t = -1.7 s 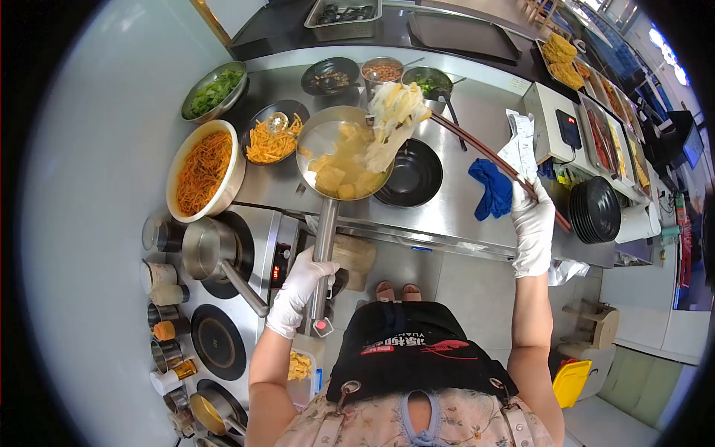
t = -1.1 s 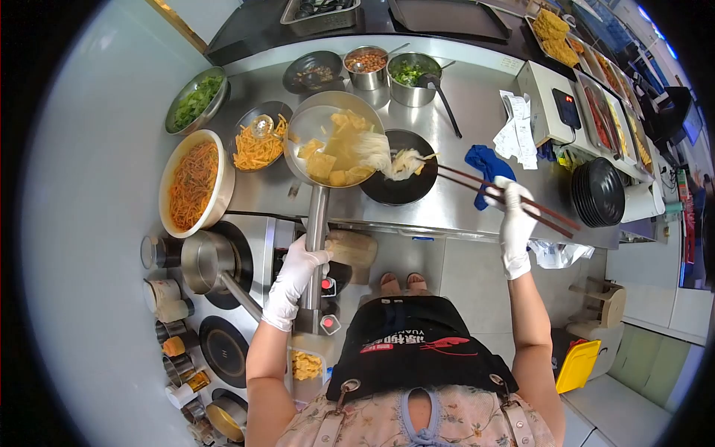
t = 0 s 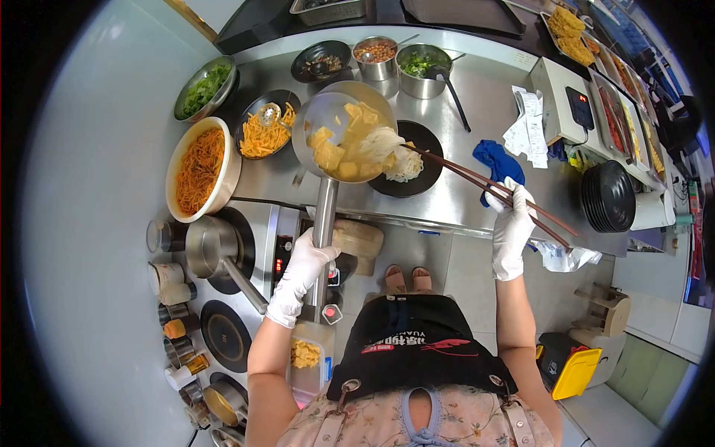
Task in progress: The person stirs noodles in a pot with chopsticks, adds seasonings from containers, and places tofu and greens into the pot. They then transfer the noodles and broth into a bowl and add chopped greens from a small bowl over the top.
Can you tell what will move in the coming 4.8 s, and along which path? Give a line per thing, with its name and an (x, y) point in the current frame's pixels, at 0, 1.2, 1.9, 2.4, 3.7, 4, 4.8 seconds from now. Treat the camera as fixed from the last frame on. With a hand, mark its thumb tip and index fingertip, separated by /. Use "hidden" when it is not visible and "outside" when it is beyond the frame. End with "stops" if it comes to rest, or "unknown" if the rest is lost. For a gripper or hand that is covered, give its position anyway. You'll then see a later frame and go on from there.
steel saucepan with long handle: (344, 133) (360, 133) (361, 133) (361, 137) (369, 130) (365, 131) (359, 130)
pair of long brown chopsticks: (489, 188) (519, 217) (471, 197) (468, 209) (499, 168) (480, 171) (477, 177)
clump of white noodles: (398, 159) (428, 167) stops
green lettuce leaf: hidden (405, 149) (405, 147) (408, 151) (434, 162) stops
left hand: (339, 250)/(333, 238) (355, 249)/(347, 239) (351, 250)/(346, 240) (348, 255)/(343, 248) (351, 245)/(346, 232) (348, 247)/(342, 232) (344, 246)/(336, 234)
right hand: (519, 188)/(509, 182) (505, 204)/(505, 203) (468, 196)/(460, 187) (448, 206)/(439, 195) (493, 172)/(487, 159) (473, 173)/(467, 161) (469, 180)/(464, 166)

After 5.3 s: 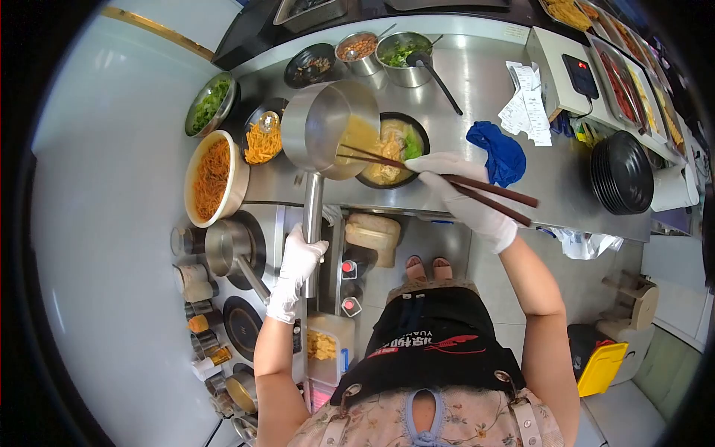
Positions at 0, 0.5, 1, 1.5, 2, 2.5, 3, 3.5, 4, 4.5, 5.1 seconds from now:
steel saucepan with long handle: (330, 131) (330, 132) (331, 134) (332, 132) (336, 131) (322, 140) (324, 178) (287, 223) (224, 322) (236, 338) (240, 338)
pair of long brown chopsticks: (440, 177) (456, 173) (469, 195) (479, 197) (486, 208) (503, 209) (464, 195) (473, 188) (467, 143) (449, 212) (447, 191)
left hand: (325, 243)/(317, 232) (325, 244)/(318, 234) (326, 247)/(319, 236) (328, 249)/(320, 238) (331, 250)/(323, 239) (328, 260)/(334, 251) (337, 292)/(343, 284) (312, 350)/(318, 336) (271, 391)/(273, 382) (266, 377)/(270, 379) (272, 376)/(277, 373)
right hand: (425, 177)/(414, 166) (439, 170)/(431, 155) (457, 199)/(444, 183) (467, 202)/(457, 189) (480, 217)/(470, 204) (510, 221)/(501, 207) (459, 206)/(451, 192) (459, 200)/(450, 188) (470, 154)/(462, 138) (428, 213)/(427, 208) (438, 187)/(436, 184)

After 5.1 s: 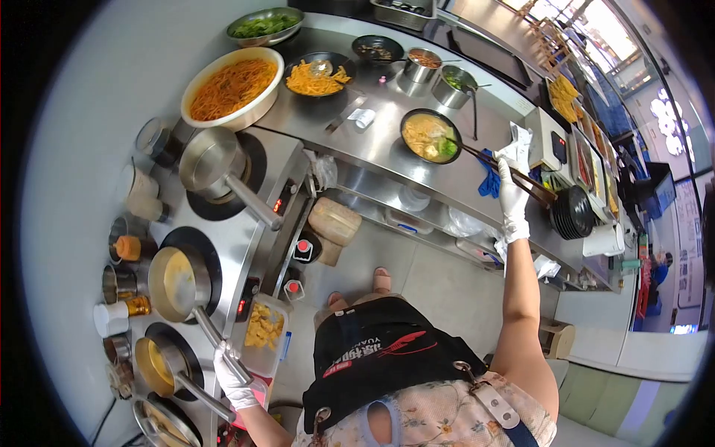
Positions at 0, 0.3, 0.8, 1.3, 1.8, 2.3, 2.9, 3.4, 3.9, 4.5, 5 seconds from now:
pair of long brown chopsticks: (505, 168) (460, 151) (199, 289) (181, 295) (174, 292) stops
black ladle: (474, 108) (474, 108) (474, 108) (474, 108) (474, 108) (479, 112) (561, 133) hidden hidden hidden hidden
steel container of chopped green onions: (455, 86) (455, 86) (455, 86) (455, 86) (455, 86) (455, 86) (455, 86) (455, 86) (454, 84) (444, 91) (437, 89)
small metal spoon: (483, 86) (483, 86) (483, 86) (483, 86) (483, 86) (483, 86) (483, 86) (483, 86) (472, 78) (464, 99) (464, 88)
left hand: (222, 342)/(227, 340) (206, 346)/(222, 342) (221, 362)/(228, 357) (189, 372)/(186, 373) (356, 138)/(355, 121) (391, 128)/(388, 126) (477, 111)/(474, 111) (439, 82)/(436, 85) (445, 81)/(441, 81) (432, 87)/(426, 86) (425, 85)/(421, 86)
right hand: (506, 161)/(504, 159) (485, 158)/(475, 150) (193, 317)/(180, 316) (217, 320)/(210, 314) (487, 139)/(493, 133) (482, 136)/(482, 133) (544, 160)/(537, 157) (574, 219)/(563, 213) (478, 76)/(477, 75) (475, 93)/(467, 95) (489, 86)/(482, 89)

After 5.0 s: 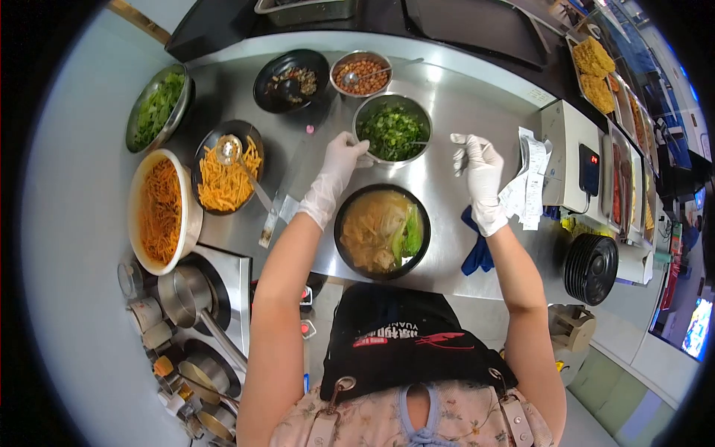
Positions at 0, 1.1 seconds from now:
right hand: (470, 137)/(457, 142) (441, 132)/(432, 137)

